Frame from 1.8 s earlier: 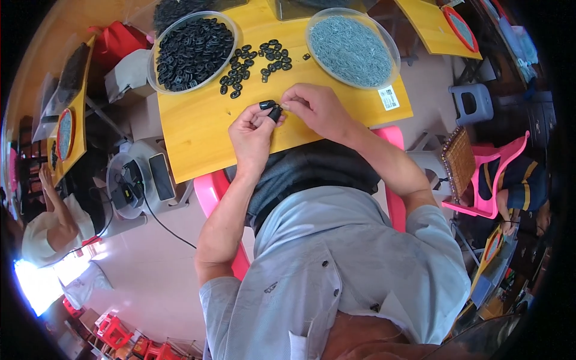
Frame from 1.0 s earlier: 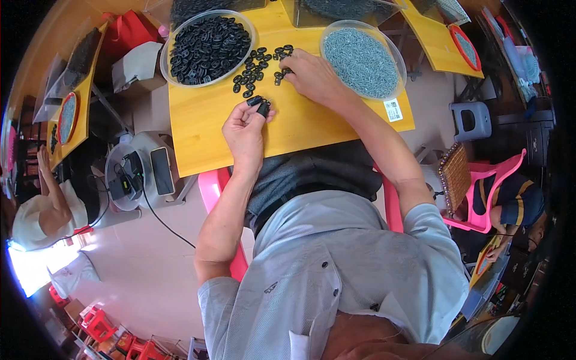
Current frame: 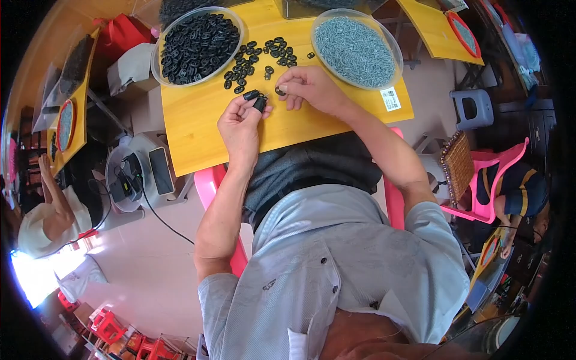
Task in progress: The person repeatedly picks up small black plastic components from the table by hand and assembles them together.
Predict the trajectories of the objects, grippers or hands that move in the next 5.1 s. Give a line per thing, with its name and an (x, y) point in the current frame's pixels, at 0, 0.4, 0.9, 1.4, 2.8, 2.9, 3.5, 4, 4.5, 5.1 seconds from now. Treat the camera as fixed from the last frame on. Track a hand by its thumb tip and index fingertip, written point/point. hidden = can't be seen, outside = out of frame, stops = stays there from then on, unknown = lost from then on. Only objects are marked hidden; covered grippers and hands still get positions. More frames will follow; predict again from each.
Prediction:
left hand: (256, 105)/(256, 95) (256, 101)/(254, 93) (262, 102)/(261, 94) (266, 103)/(266, 95) (265, 102)/(263, 95) (265, 103)/(264, 96) (264, 104)/(265, 95) stops
right hand: (284, 87)/(281, 90) (284, 102)/(278, 96) (279, 96)/(274, 95) stops

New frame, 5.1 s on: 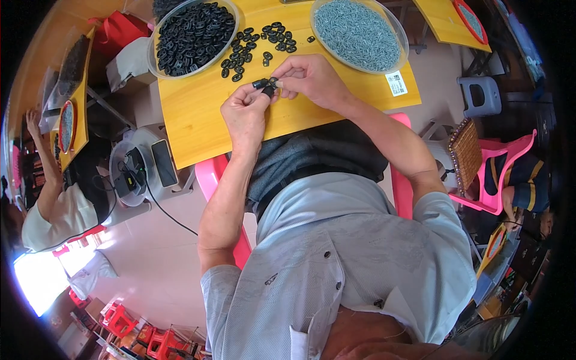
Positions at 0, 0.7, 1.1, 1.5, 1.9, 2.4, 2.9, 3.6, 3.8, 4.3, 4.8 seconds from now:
black oval plastic shell: (274, 82) (278, 88) (276, 91) (282, 96) (281, 95) (283, 97) (284, 97) hidden hidden hidden hidden
small black plastic insert: (273, 86) (279, 91) (277, 95) (284, 99) (283, 99) hidden hidden hidden hidden hidden hidden
small black plastic insert: (265, 63) (265, 63) (265, 63) (265, 63) (265, 63) (265, 63) (265, 63) (265, 63) (265, 63) (270, 70) (263, 82)
left hand: (267, 90)/(268, 83) (276, 96)/(272, 82) (275, 97)/(270, 85) (280, 105)/(278, 90) (278, 104)/(275, 93) (278, 104)/(274, 96) (281, 103)/(276, 96) (270, 90)/(267, 93) (269, 92)/(267, 94) (264, 89)/(263, 87) (257, 89)/(255, 83)
right hand: (282, 81)/(276, 79) (285, 81)/(280, 77) (283, 86)/(280, 81) (289, 91)/(284, 84) (290, 89)/(283, 83) (288, 94)/(288, 88) (289, 95)/(289, 90) (262, 41)/(253, 38) (271, 57)/(266, 56) (279, 66)/(276, 64) (270, 83)/(270, 79)

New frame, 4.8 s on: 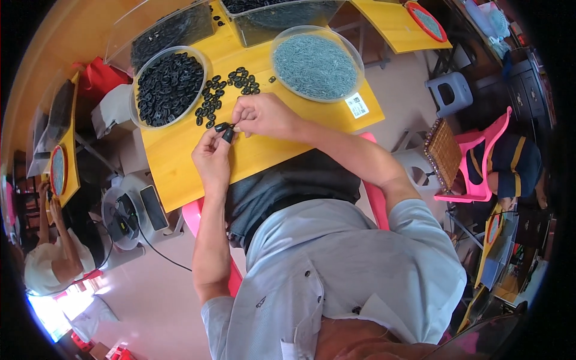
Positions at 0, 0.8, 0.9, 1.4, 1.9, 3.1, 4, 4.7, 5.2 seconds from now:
right hand: (240, 127)/(239, 123) (314, 82)/(309, 81) (313, 83)/(308, 81) (313, 85)/(308, 82) (313, 76)/(308, 73) (313, 75)/(313, 73) (319, 79)/(315, 78) stops

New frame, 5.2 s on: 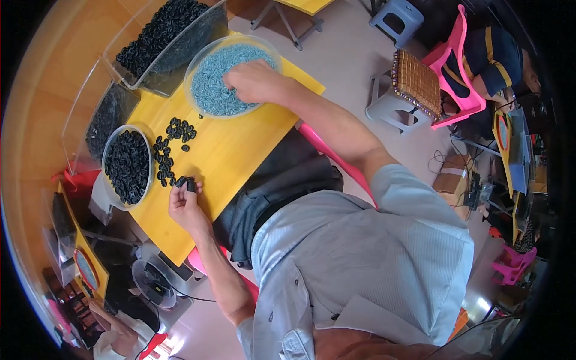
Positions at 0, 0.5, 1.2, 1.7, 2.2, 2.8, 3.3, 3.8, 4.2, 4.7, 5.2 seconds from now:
tiny metal spring: hidden hidden hidden hidden hidden (201, 128) (196, 170) (199, 173) (199, 170) (198, 172) hidden
right hand: (242, 89)/(237, 89) (242, 85)/(241, 86) (230, 85)/(230, 85) (239, 81)/(236, 78) (241, 84)/(238, 84) (206, 129)/(204, 127) (200, 168)/(199, 166) (199, 170)/(201, 167) (200, 165)/(196, 161) (199, 170)/(200, 166) (192, 154)/(193, 149)

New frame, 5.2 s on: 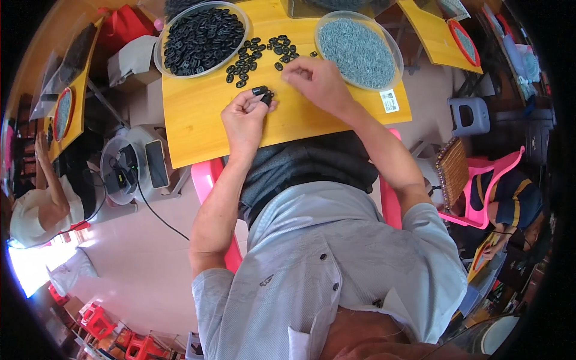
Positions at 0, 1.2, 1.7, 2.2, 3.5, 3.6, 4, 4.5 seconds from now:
small black plastic insert: (272, 94) (271, 93) (270, 93) (271, 93) (275, 96) (275, 97) (281, 102) hidden
black oval plastic shell: (279, 67) (277, 84) (273, 89) (273, 89) (276, 92) (276, 92) (280, 99) (282, 104)
left hand: (264, 102)/(265, 92) (264, 96)/(264, 89) (265, 96)/(266, 90) (265, 97)/(266, 89) (270, 101)/(270, 92) (270, 101)/(270, 92) (276, 108)/(276, 93) (277, 113)/(275, 103)
right hand: (288, 76)/(289, 73) (285, 86)/(282, 80) (282, 90)/(279, 84) (283, 89)/(280, 84) (283, 92)/(280, 88) (284, 92)/(280, 89) (287, 93)/(285, 91) (287, 100)/(289, 97)

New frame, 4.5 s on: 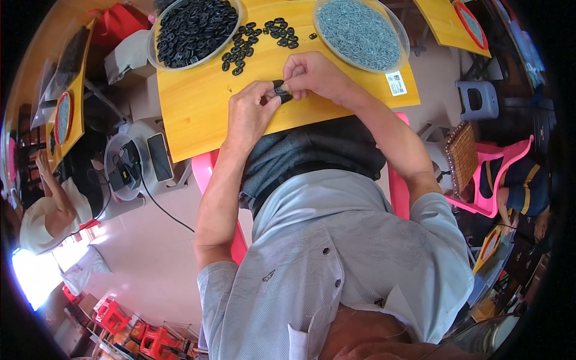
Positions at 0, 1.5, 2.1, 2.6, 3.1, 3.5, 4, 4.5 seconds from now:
small black plastic insert: hidden hidden hidden (269, 74) (269, 87) stops
left hand: (277, 100)/(274, 90) (284, 103)/(281, 97) (283, 102)/(281, 96) (267, 81)/(269, 75) (263, 88)/(264, 82) stops
right hand: (286, 87)/(289, 83) (260, 41)/(256, 39) (259, 47)/(255, 42) (274, 73)/(277, 71) (278, 83)/(275, 78) (361, 42)/(358, 39) (362, 51)/(359, 47) (365, 49)/(364, 46)

